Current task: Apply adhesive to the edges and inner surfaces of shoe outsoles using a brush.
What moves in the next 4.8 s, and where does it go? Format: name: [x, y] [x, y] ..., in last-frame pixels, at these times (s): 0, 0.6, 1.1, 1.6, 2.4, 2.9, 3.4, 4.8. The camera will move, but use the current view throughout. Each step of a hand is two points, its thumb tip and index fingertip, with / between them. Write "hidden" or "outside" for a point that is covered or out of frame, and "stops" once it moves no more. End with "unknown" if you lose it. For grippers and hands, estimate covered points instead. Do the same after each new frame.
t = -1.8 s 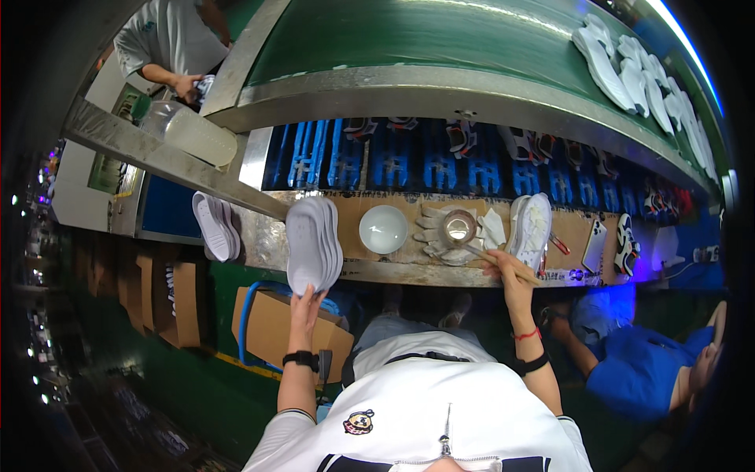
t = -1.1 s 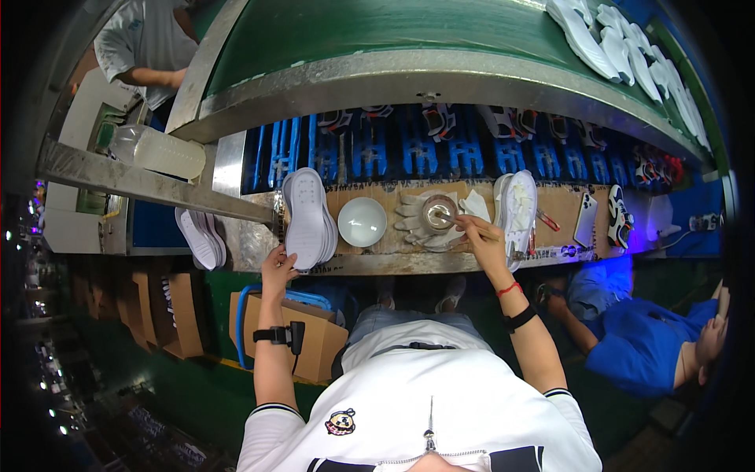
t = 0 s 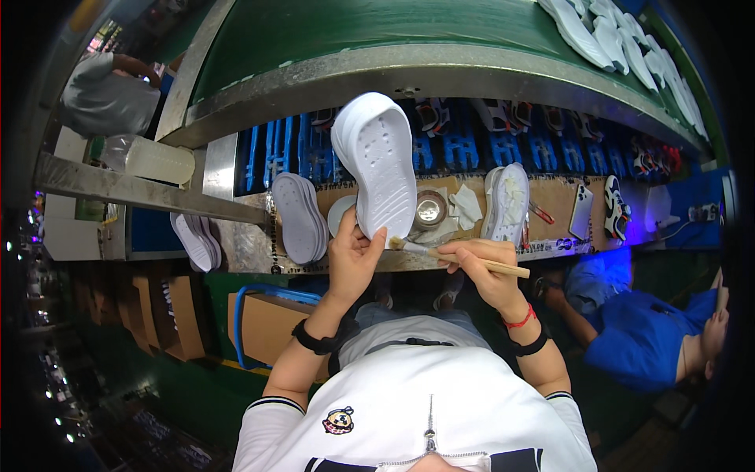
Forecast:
wooden-handled glue brush: [458, 258] [481, 258] [590, 278] [560, 272] [480, 261] [452, 268] [466, 264] [500, 257]
white shoe outsole: [377, 169] [394, 167] [534, 112] [588, 33] stops
white shoe outsole: [298, 217] [298, 217] [298, 217] [298, 217] [285, 209] [342, 177] [365, 174] outside
left hand: [385, 230]/[371, 203] [392, 229]/[378, 198] [523, 169]/[504, 138] [525, 85]/[516, 68] [295, 251]/[287, 235] [366, 241]/[348, 213] [379, 243]/[362, 212] [286, 227]/[277, 223]
right hand: [464, 251]/[448, 248] [481, 248]/[465, 248] [609, 286]/[591, 269] [578, 272]/[558, 260] [494, 252]/[473, 252] [454, 260]/[438, 259] [468, 256]/[453, 256] [509, 249]/[487, 247]

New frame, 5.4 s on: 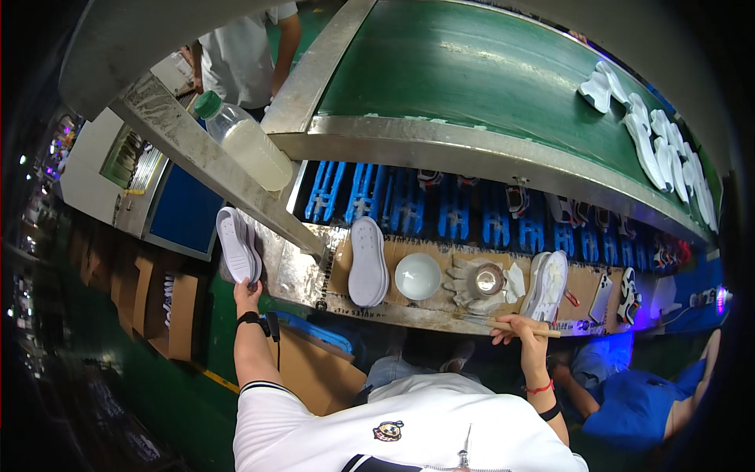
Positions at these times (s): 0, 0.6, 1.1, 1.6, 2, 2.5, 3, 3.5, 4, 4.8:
wooden-handled glue brush: [505, 326] [507, 325] [509, 295] [507, 295] [516, 293] [531, 327] [536, 327] [555, 326] [612, 334] [544, 326]
white shoe outsole: [236, 245] [323, 292] [320, 250] [330, 244] [419, 245] [491, 229] [491, 228] [525, 226] [643, 156] [643, 156]
white shoe outsole: hidden hidden hidden hidden [354, 253] [354, 253] [354, 253] [354, 253] [354, 253] [314, 248]
left hand: [247, 275]/[246, 276] [325, 339]/[310, 324] [310, 275]/[297, 268] [312, 274]/[307, 259] [406, 295]/[398, 264] [462, 287]/[457, 258] [465, 288]/[459, 256] [495, 282]/[490, 250] [621, 174]/[608, 153] [296, 275]/[288, 271]
right hand: [519, 319]/[502, 321] [517, 318]/[500, 320] [513, 294]/[503, 290] [504, 291]/[497, 286] [524, 293]/[514, 289] [537, 318]/[523, 316] [544, 319]/[530, 318] [568, 321]/[555, 318] [629, 343]/[616, 328] [558, 322]/[540, 318]

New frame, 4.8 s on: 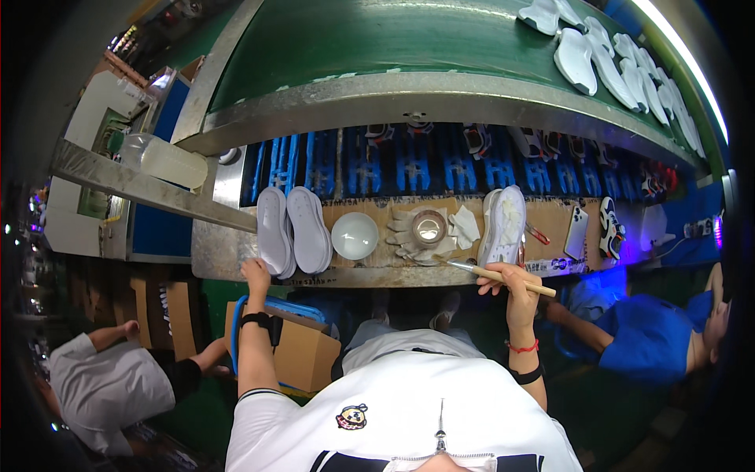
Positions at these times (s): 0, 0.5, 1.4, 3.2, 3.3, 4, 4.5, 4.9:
wooden-handled glue brush: [495, 276] [475, 278] [470, 272] [500, 272] [501, 273] [449, 278] [458, 273] [465, 279]
white shoe outsole: [272, 230] [304, 205] [380, 180] [535, 54] stops
white shoe outsole: hidden [292, 236] [292, 236] [274, 231] [279, 227] [358, 185] [370, 186] [380, 189]
left hand: [263, 259]/[256, 257] [338, 253]/[325, 227] [383, 247]/[372, 221] [268, 258]/[262, 256] [268, 256]/[266, 252] [370, 253]/[359, 224] [373, 254]/[363, 223] [377, 259]/[367, 227]
right hand: [511, 270]/[490, 267] [487, 269]/[467, 268] [476, 265]/[462, 264] [517, 266]/[494, 260] [516, 267]/[493, 261] [451, 268]/[436, 267] [458, 267]/[444, 267] [460, 270]/[448, 271]

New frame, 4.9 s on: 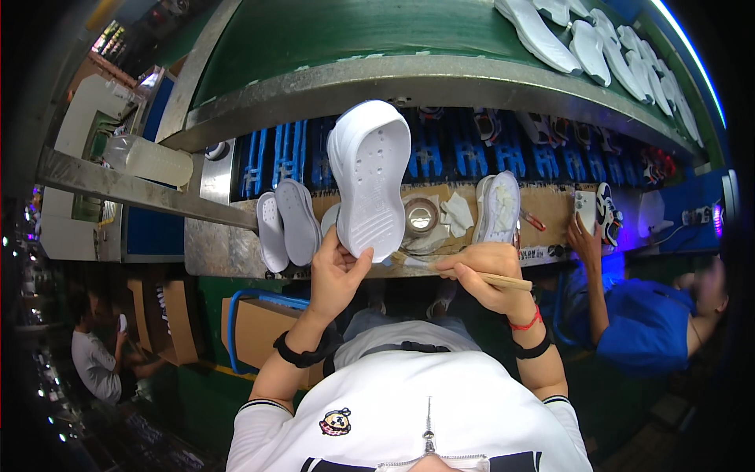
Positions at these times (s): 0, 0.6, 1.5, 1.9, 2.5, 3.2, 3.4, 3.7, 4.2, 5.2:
wooden-handled glue brush: [466, 273] [532, 255] [459, 236] [439, 228] [448, 228] [448, 255] [453, 257] [458, 251] [463, 248] [482, 244]
white shoe outsole: [370, 181] [440, 127] [497, 14] stops
white shoe outsole: [297, 222] [297, 222] [297, 219] [294, 219] [295, 197] [359, 166] [362, 166] [369, 169] [381, 167] [497, 5]
left hand: [371, 253]/[359, 221] [424, 205]/[405, 167] [298, 257]/[285, 248] [281, 248]/[273, 244] [318, 246]/[311, 221] [367, 229]/[359, 203] [368, 230]/[359, 203] [371, 232]/[362, 203] [380, 230]/[370, 204] [315, 210]/[294, 203]
right hand: [460, 264]/[447, 264] [552, 257]/[532, 246] [449, 229]/[442, 227] [436, 225]/[431, 223] [446, 222]/[438, 221] [448, 245]/[434, 245] [449, 247]/[436, 246] [454, 244]/[441, 244] [461, 239]/[448, 238] [491, 236]/[476, 234]

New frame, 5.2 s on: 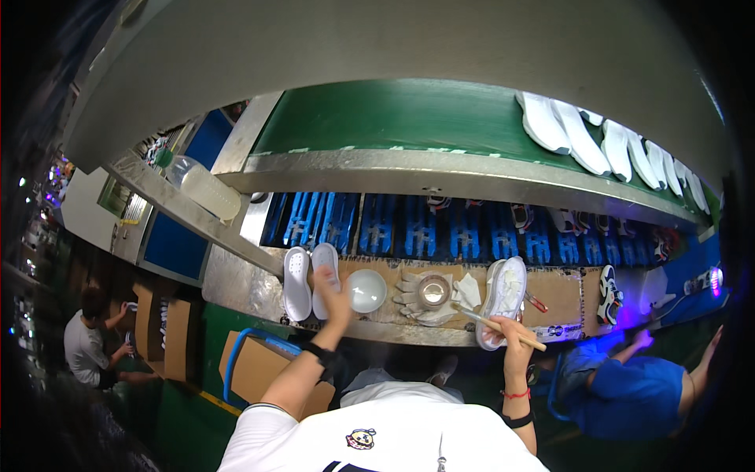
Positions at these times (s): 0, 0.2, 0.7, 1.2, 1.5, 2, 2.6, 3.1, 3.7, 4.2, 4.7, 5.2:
wooden-handled glue brush: [498, 327] [471, 316] [457, 304] [454, 303] [463, 306] [460, 333] [464, 332] [497, 329] [513, 326] [474, 326] [454, 324] [433, 325]
white shoe outsole: [536, 106] [553, 83] [553, 83] [553, 83] hidden hidden hidden hidden hidden hidden hidden hidden
white shoe outsole: [296, 283] [296, 283] [290, 278] [298, 273] [323, 268] [382, 247] [399, 248] [420, 237] [516, 119] stops
white shoe outsole: [324, 274] [324, 274] [324, 274] [324, 274] [324, 274] [324, 274] [324, 274] [324, 274] [324, 274] [314, 275] [321, 250] [354, 242]
left hand: [347, 276]/[328, 266] [293, 311]/[275, 305] [278, 307]/[276, 300] [314, 314]/[312, 296] [339, 314]/[331, 290] [385, 301]/[375, 276] [391, 302]/[383, 281] [411, 296]/[396, 265] [417, 254]/[404, 229] [299, 307]/[300, 302] [342, 298]/[330, 269] [361, 300]/[348, 271]
right hand: [507, 320]/[493, 318] [472, 311]/[464, 308] [456, 302]/[451, 299] [451, 300]/[446, 298] [461, 300]/[453, 297] [468, 323]/[450, 322] [467, 323]/[453, 323] [502, 319]/[486, 317] [533, 324]/[513, 317] [490, 319]/[470, 318] [466, 313]/[446, 313] [432, 316]/[419, 317]

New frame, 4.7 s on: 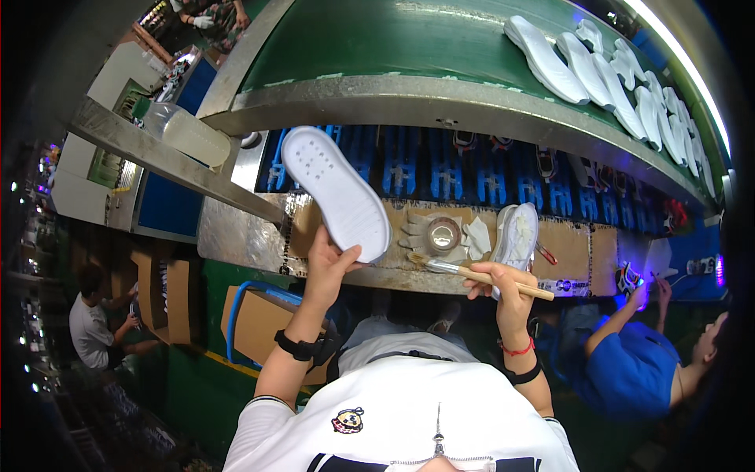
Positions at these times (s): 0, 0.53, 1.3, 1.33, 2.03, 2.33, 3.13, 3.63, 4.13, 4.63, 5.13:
wooden-handled glue brush: [486, 278] [466, 280] [481, 283] [480, 281] [563, 297] [554, 299] [552, 302] [545, 300] [499, 264] [461, 240] [473, 243]
white shoe outsole: [336, 195] [378, 185] [391, 188] [392, 188] [522, 55] [508, 45] [565, 81] [586, 73] stops
left hand: [359, 248]/[344, 216] [383, 251]/[367, 218] [388, 254]/[372, 219] [389, 254]/[373, 219] [501, 83]/[486, 75] [489, 52]/[484, 50] [544, 69]/[535, 67] [572, 69]/[567, 71] [367, 219]/[373, 236] [300, 278]/[306, 284] [234, 237]/[242, 238]
right hand: [500, 267]/[477, 266] [466, 270]/[451, 271] [480, 272]/[464, 274] [479, 272]/[464, 274] [585, 301]/[564, 287] [572, 300]/[552, 289] [566, 301]/[549, 292] [558, 295]/[539, 288] [496, 253]/[484, 250] [461, 239]/[456, 235] [474, 236]/[468, 234]

